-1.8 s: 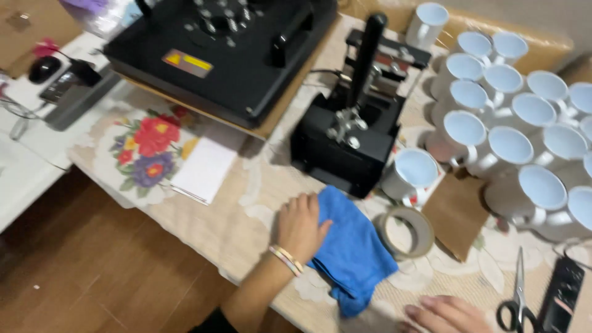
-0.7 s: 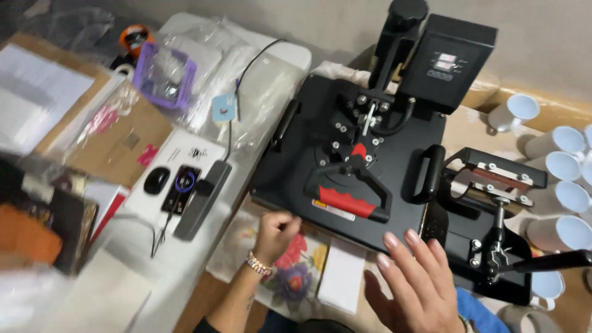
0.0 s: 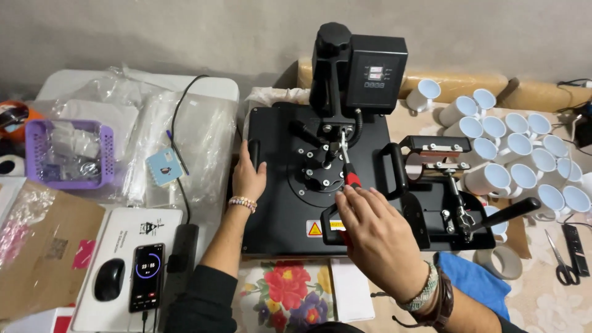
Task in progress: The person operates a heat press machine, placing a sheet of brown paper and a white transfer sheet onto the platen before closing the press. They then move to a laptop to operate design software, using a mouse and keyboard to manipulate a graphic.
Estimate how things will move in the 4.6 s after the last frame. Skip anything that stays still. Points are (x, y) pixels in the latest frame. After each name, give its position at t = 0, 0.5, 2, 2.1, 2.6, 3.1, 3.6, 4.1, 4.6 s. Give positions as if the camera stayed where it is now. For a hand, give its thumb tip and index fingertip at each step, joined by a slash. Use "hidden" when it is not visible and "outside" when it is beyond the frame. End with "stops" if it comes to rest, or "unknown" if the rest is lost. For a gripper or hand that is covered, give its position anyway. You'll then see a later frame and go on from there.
black swing-away heat press: (322, 171) (326, 172) (318, 178) (313, 178) (276, 154) (246, 105) (241, 98) (229, 98) (229, 98)
brown paper sheet: (400, 237) (400, 237) (400, 237) (400, 237) (400, 237) (400, 237) (400, 237) (322, 200) (320, 196)
left hand: (262, 165)/(244, 141) (263, 162)/(246, 137) (251, 152)/(246, 131) (247, 148)/(241, 129) (169, 173)/(169, 168) (176, 255)/(178, 252) (212, 249)/(213, 246) (237, 188)/(229, 190) (244, 178)/(239, 177)
right hand: (350, 225)/(337, 193) (368, 173)/(355, 166) (398, 199)/(390, 161) (393, 207)/(377, 168) (303, 212)/(311, 186) (212, 157)/(237, 154) (212, 151)/(218, 131) (401, 172)/(400, 173) (392, 168)/(393, 169)

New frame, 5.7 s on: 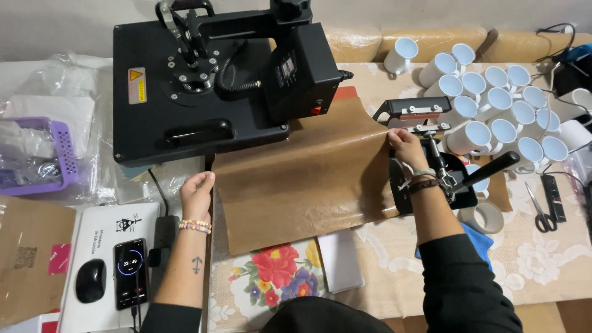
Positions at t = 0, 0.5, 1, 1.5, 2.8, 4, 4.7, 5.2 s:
brown paper sheet: (303, 176) (337, 181) (472, 259) (559, 321) (474, 254) stops
white transfer sheet: hidden (299, 148) (299, 148) (299, 148) (299, 150) (301, 167) (302, 169) (302, 173)
left hand: (214, 175)/(212, 174) (198, 200)/(197, 194) (273, 232)/(268, 224) (393, 316)/(393, 313) (255, 224)/(245, 215) (263, 183)/(261, 180) (263, 185)/(259, 182) (271, 194)/(271, 193)
right hand: (387, 133)/(387, 133) (484, 138)/(485, 132) outside outside (340, 150)/(343, 145) (348, 153)/(347, 160) (339, 163)/(344, 164) (342, 170)/(347, 173)

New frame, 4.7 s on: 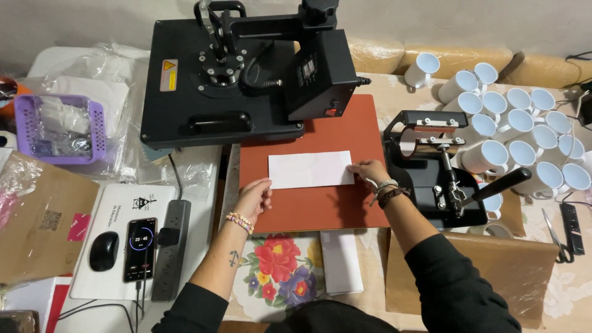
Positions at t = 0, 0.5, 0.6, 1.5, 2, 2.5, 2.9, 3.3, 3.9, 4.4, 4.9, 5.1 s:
brown paper sheet: (486, 277) (486, 277) (486, 277) (486, 277) (486, 277) (486, 277) (486, 277) (486, 277) (486, 277) (486, 277) (493, 282) (506, 282)
white transfer sheet: (311, 169) (311, 173) (311, 174) (318, 164) (308, 168) (307, 155) (310, 151) (308, 150) stops
left hand: (271, 180)/(268, 178) (278, 190)/(278, 188) (286, 196)/(286, 189) (306, 166)/(303, 168) (306, 178)/(305, 177) (300, 169)/(298, 169) (298, 166)/(298, 167) (301, 181)/(304, 169) (390, 294)/(394, 288) (419, 296)/(403, 277) (404, 294)/(399, 279) (402, 293)/(413, 280)
right hand: (349, 168)/(354, 170) (350, 173)/(355, 177) (349, 176)/(354, 179) (359, 173)/(366, 163) (341, 170)/(344, 172) (342, 163)/(345, 166) (344, 161)/(346, 164) (359, 172)/(362, 170) (513, 288)/(510, 284) (558, 303)/(554, 290) (559, 296)/(556, 284) (575, 302)/(557, 284)

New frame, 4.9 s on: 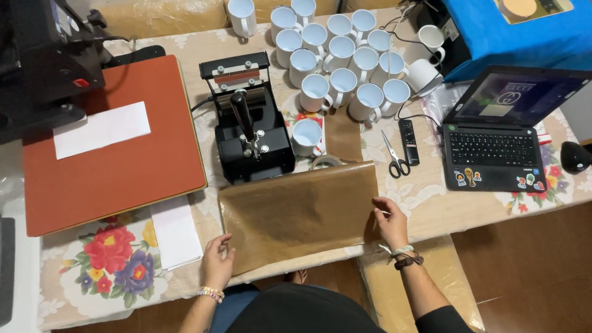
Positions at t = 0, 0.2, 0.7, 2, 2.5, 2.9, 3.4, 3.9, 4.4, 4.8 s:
brown paper sheet: (300, 215) (304, 211) (303, 210) (160, 190) (7, 245) (71, 227) (80, 223) (84, 212) stops
left hand: (233, 249)/(231, 236) (226, 248)/(236, 233) (229, 236)/(233, 230) (81, 275)/(76, 259) outside outside outside outside outside outside
right hand: (377, 210)/(374, 199) (386, 211)/(370, 199) (377, 199)/(372, 193) (198, 79)/(190, 76) (116, 144)/(116, 137) (143, 149)/(145, 146) (149, 143)/(154, 144) (152, 134)/(161, 142) (160, 143)/(175, 150) (152, 135)/(160, 136)

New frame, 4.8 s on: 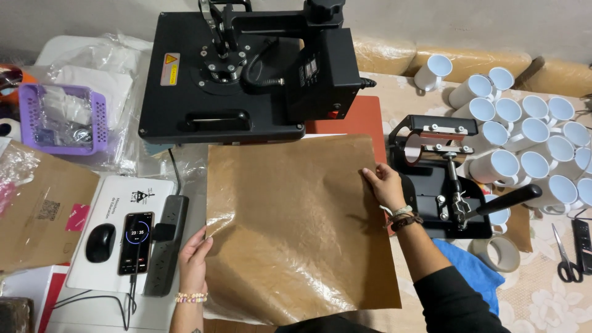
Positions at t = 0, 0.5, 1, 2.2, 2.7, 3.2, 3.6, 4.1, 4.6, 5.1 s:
brown paper sheet: (298, 227) (301, 197) (303, 179) (311, 175) (314, 174) stops
left hand: (212, 239)/(205, 226) (213, 201)/(207, 191) (225, 164)/(221, 156) (223, 224)/(219, 217) (229, 228)/(226, 218) (232, 228)/(229, 218) (236, 224)/(233, 215) (263, 239)/(261, 215) (258, 238)/(263, 218) (256, 239)/(261, 219)
right hand: (364, 170)/(366, 171) (361, 139)/(366, 135) (375, 114)/(383, 109) (391, 230)/(400, 225) (403, 221)/(412, 213) (398, 228)/(407, 220) (400, 232)/(408, 224) (376, 237)/(394, 212) (368, 236)/(370, 220) (369, 228)/(364, 214)

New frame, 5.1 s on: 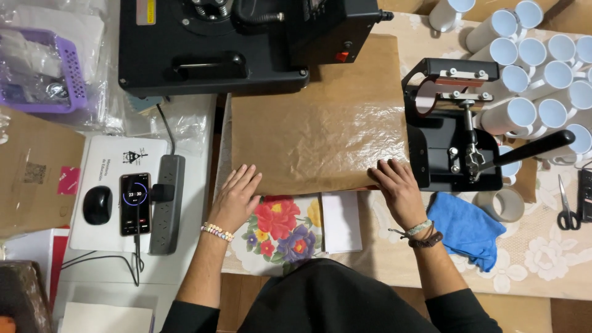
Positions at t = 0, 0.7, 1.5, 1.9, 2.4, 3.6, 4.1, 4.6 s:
black swing-away heat press: (215, 30) (215, 30) (222, 30) (283, 86) (308, 97) (320, 97) (323, 97) (326, 97)
left hand: (258, 197)/(261, 175) (222, 75)/(194, 38) (258, 99)/(238, 67) (377, 125)/(343, 95) (234, 66)/(228, 54) (242, 89)/(220, 52) (244, 88)/(229, 47) (239, 90)/(226, 45)
right hand: (374, 182)/(370, 168) (359, 196)/(370, 171) (395, 208)/(398, 193) (379, 171)/(390, 135) (374, 117)/(399, 72) unknown

